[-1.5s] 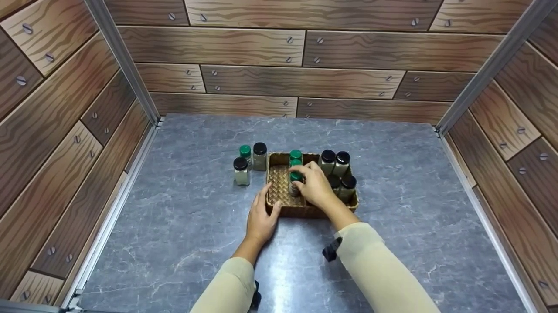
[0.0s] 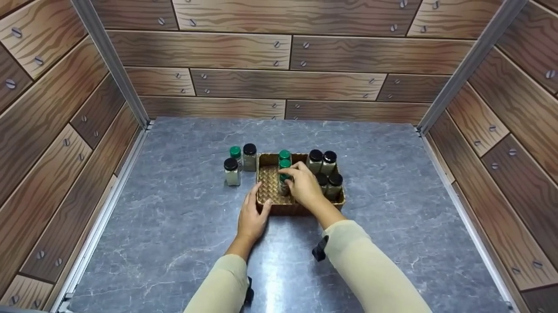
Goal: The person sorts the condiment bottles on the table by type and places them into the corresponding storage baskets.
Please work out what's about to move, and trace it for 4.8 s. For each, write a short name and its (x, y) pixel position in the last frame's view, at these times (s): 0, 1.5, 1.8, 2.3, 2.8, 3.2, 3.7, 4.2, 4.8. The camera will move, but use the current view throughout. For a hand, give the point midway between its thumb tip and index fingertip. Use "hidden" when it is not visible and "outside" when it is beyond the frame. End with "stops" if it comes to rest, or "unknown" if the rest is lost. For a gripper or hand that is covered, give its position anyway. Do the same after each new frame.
left hand: (274, 194) (269, 217) (260, 224) (248, 224) (236, 210) (230, 199) (230, 181) (236, 168) (242, 168)
right hand: (291, 179) (343, 186) (342, 188) (337, 188) stops

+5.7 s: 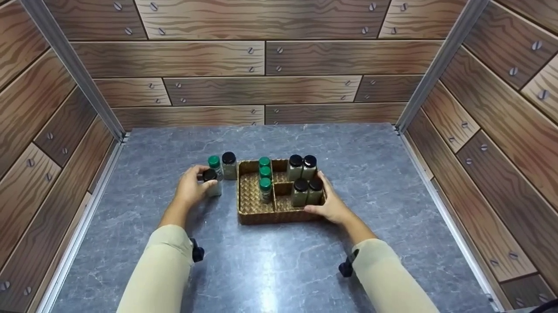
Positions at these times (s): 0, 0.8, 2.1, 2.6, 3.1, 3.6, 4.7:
black-capped square jar of pale seasoning: (212, 183) (212, 186) (249, 158) (274, 156) (279, 161) (282, 164) (286, 166)
left hand: (223, 179) (223, 181) (262, 153) (287, 151) (292, 157) (291, 162) (293, 167)

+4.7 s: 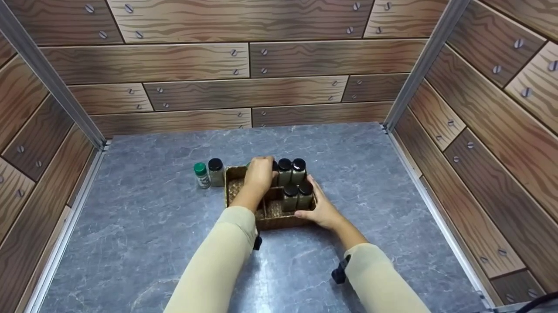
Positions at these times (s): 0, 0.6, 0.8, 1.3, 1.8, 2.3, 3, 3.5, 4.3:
green-capped spice bottle: (201, 176) (201, 176) (201, 176) (201, 176) (201, 176) (201, 176) (200, 176) (199, 183) (217, 191)
left hand: (282, 171) (283, 167) (280, 166) (246, 161) (216, 164) (210, 169) (211, 173) (211, 180) (230, 189)

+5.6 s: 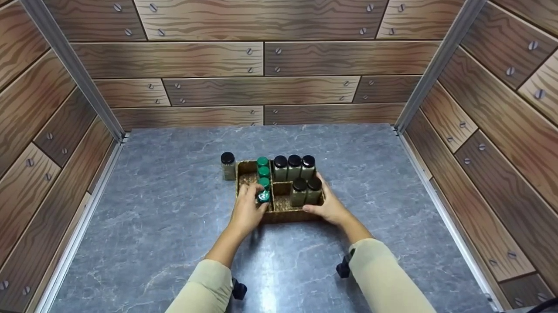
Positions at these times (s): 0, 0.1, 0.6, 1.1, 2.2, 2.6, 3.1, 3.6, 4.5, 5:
left hand: (274, 199) (274, 199) (275, 198) (272, 197) (236, 173) (237, 165) (238, 163) (239, 166) (237, 166) (244, 164)

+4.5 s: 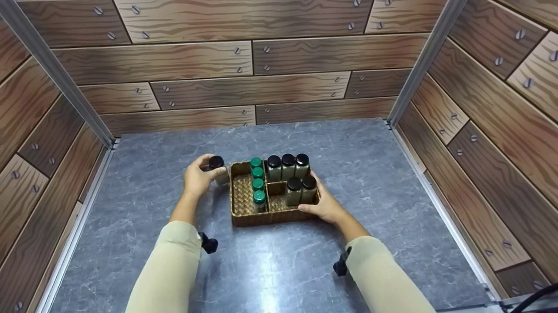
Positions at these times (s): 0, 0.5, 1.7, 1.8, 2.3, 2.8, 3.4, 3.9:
black-capped square jar of brownish seasoning: (219, 170) (225, 169) (276, 183) (277, 185) (277, 190) stops
left hand: (231, 168) (237, 166) (289, 181) (290, 183) (290, 188) (290, 191) (290, 190) (280, 186)

